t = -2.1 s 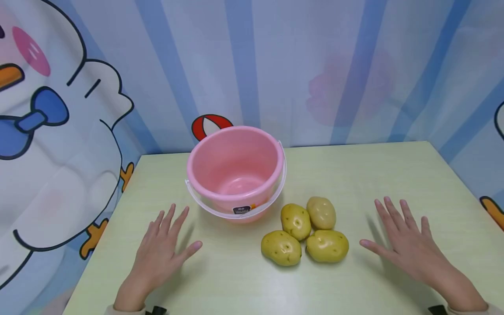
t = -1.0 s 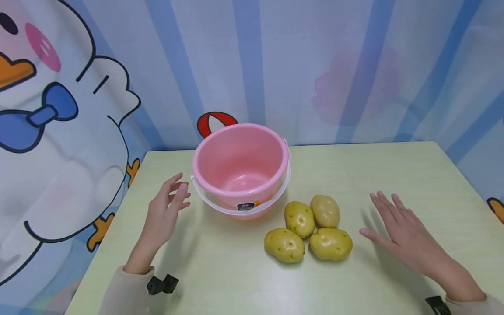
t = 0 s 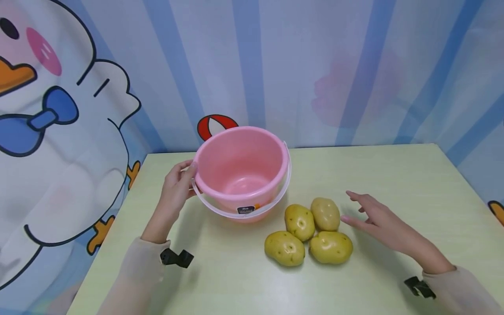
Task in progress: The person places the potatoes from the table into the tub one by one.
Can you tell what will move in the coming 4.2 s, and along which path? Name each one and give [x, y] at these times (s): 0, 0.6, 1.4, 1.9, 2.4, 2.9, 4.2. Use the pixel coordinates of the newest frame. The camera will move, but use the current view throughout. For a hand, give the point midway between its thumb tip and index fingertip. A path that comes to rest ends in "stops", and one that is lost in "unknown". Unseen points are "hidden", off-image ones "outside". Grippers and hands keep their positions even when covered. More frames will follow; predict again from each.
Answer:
smooth tan potato: [325, 214] [325, 214] [325, 214] [325, 212] [325, 212] [328, 209] [336, 178]
right hand: [338, 199] [329, 198] [314, 202] [312, 205] [312, 204] [316, 201] [324, 173]

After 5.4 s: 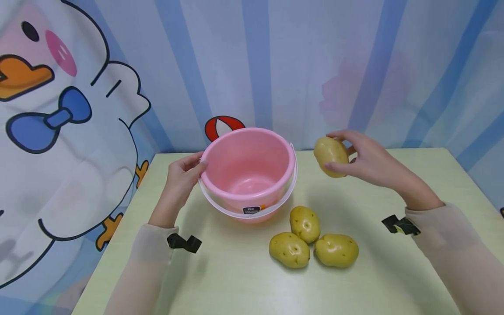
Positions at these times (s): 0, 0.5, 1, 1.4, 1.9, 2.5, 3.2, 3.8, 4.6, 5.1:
smooth tan potato: [332, 157] [316, 149] [299, 146] [286, 146] [278, 150] [259, 183] stops
right hand: [319, 151] [303, 145] [290, 143] [277, 143] [270, 147] [271, 149] [277, 149] [287, 151] [297, 166] [306, 179]

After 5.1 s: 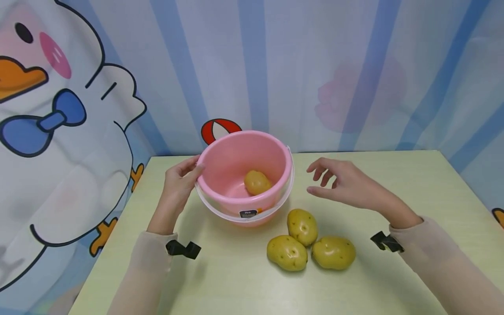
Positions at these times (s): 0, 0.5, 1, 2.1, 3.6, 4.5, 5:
right hand: [303, 181] [309, 195] [317, 214] [321, 240] [320, 246] [322, 244] [324, 242]

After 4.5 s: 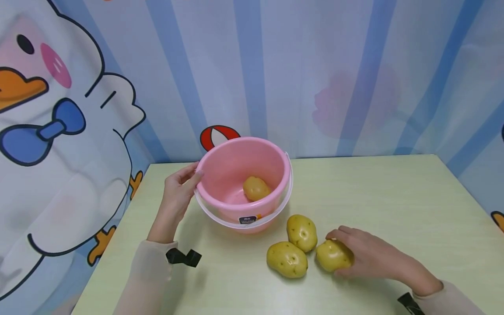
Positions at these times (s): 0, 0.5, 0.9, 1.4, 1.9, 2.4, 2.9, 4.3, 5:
long yellow potato: [336, 255] [339, 253] [341, 248] [342, 241] [341, 234] [337, 221] [329, 213] [295, 171] [283, 160]
right hand: [322, 250] [324, 247] [328, 242] [329, 236] [329, 229] [324, 218] [316, 210] [286, 173] [276, 163]

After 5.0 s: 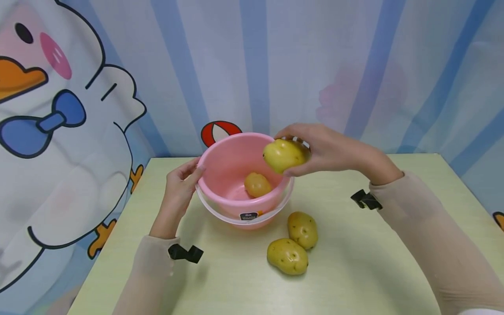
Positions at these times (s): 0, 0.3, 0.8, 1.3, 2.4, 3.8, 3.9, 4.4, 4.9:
long yellow potato: [286, 156] [279, 152] [266, 151] [262, 194] hidden hidden hidden hidden hidden
right hand: [279, 158] [273, 156] [261, 155] [260, 153] [271, 155] [298, 170] [299, 171] [302, 184] [303, 199]

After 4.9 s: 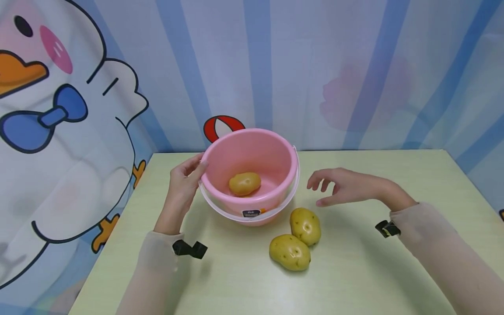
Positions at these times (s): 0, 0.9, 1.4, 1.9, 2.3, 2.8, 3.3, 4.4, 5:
spotted yellow potato: [306, 226] [306, 226] [306, 226] [305, 228] [305, 230] [305, 231] [305, 232] [314, 226] [316, 222]
right hand: [307, 194] [305, 212] [300, 220] [298, 223] [297, 228] [297, 229] [298, 230] [305, 223] [306, 218]

